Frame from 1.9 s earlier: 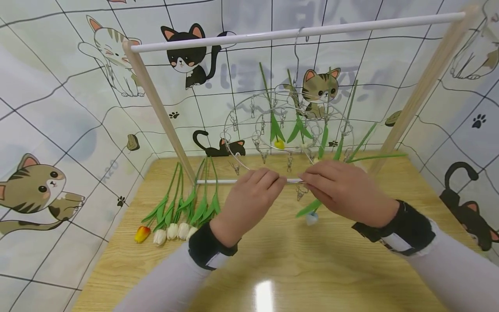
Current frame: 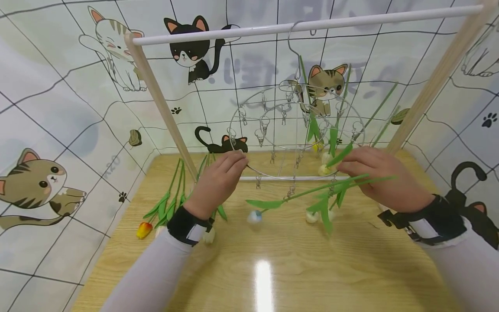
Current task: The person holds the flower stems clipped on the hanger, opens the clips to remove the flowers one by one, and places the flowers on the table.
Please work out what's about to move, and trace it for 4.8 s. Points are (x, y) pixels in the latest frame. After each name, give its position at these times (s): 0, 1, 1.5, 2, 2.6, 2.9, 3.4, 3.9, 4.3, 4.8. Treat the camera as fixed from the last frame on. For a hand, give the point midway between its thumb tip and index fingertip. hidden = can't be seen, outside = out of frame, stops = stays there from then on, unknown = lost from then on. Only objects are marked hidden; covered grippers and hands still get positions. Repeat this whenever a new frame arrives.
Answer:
pale blue tulip: (304, 193) (304, 193) (304, 193) (308, 188) (311, 183) stops
left hand: (247, 164) (246, 166) (248, 165) (247, 165) (251, 165) (250, 163) (279, 189) (298, 192) stops
right hand: (348, 170) (362, 170) (324, 211) (294, 202) (291, 207) (291, 208) stops

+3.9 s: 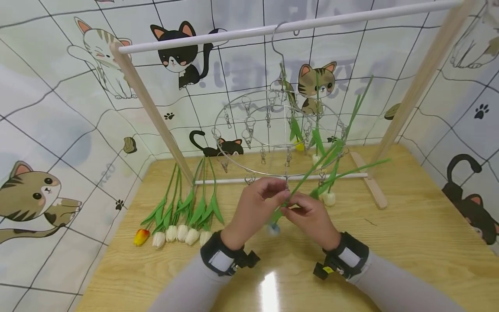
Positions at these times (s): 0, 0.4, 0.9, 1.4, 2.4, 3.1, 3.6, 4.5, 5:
pale blue tulip: (302, 182) (301, 185) (300, 183) (300, 182) (307, 182) (369, 167) (420, 156) (408, 188) (405, 190)
right hand: (285, 209) (285, 211) (283, 210) (283, 211) (296, 205) (360, 190) (417, 168) (414, 179) unknown

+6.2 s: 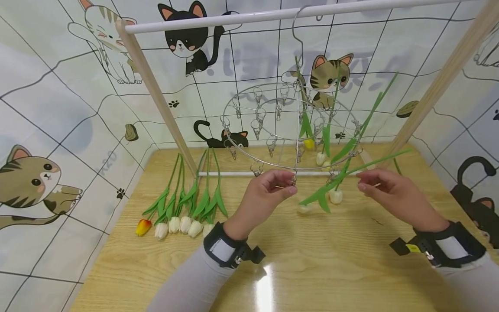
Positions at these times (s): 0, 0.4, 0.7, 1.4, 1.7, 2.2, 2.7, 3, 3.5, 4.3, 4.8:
cream tulip: (337, 181) (338, 179) (334, 182) (336, 182) (336, 182) (330, 177) (319, 179) (318, 183) stops
left hand: (299, 184) (298, 184) (297, 184) (296, 183) (290, 179) (309, 192) (302, 186) (303, 187) (302, 190) (299, 191) (299, 185)
right hand: (363, 182) (331, 193) (323, 197) (321, 203) (319, 207) (308, 210) (297, 212) stops

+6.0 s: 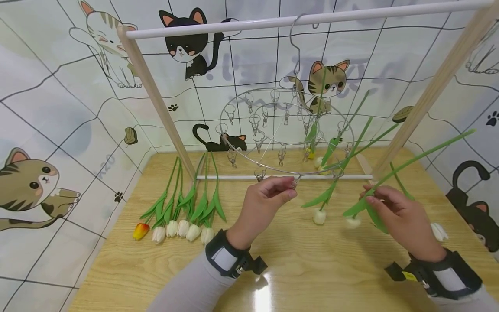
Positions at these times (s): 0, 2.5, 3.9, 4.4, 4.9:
cream tulip: (382, 181) (393, 197) stops
right hand: (370, 198) (396, 191) (331, 189) (328, 196) (324, 202)

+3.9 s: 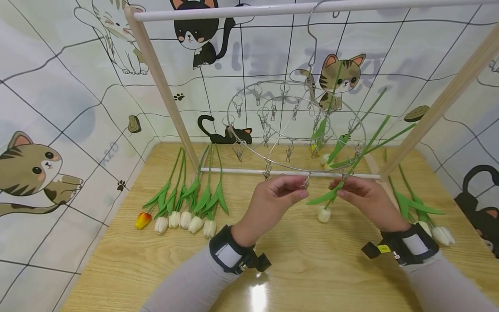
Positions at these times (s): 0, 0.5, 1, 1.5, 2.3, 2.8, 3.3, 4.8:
white tulip: (343, 181) (341, 187) (339, 185) (331, 186) (310, 186) (309, 186) (309, 187) (335, 192)
right hand: (339, 189) (335, 195) (331, 201) (323, 204) (303, 209) (300, 208) (300, 209) (331, 210)

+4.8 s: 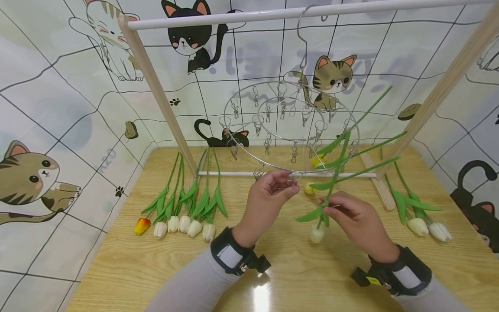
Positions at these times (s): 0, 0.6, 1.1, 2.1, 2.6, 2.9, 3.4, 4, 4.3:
white tulip: (330, 191) (387, 181) (427, 167) (389, 189) (387, 190) (387, 191) stops
right hand: (327, 209) (384, 190) (425, 168) (395, 183) (391, 188) (392, 190) (376, 186) (337, 185) (328, 186)

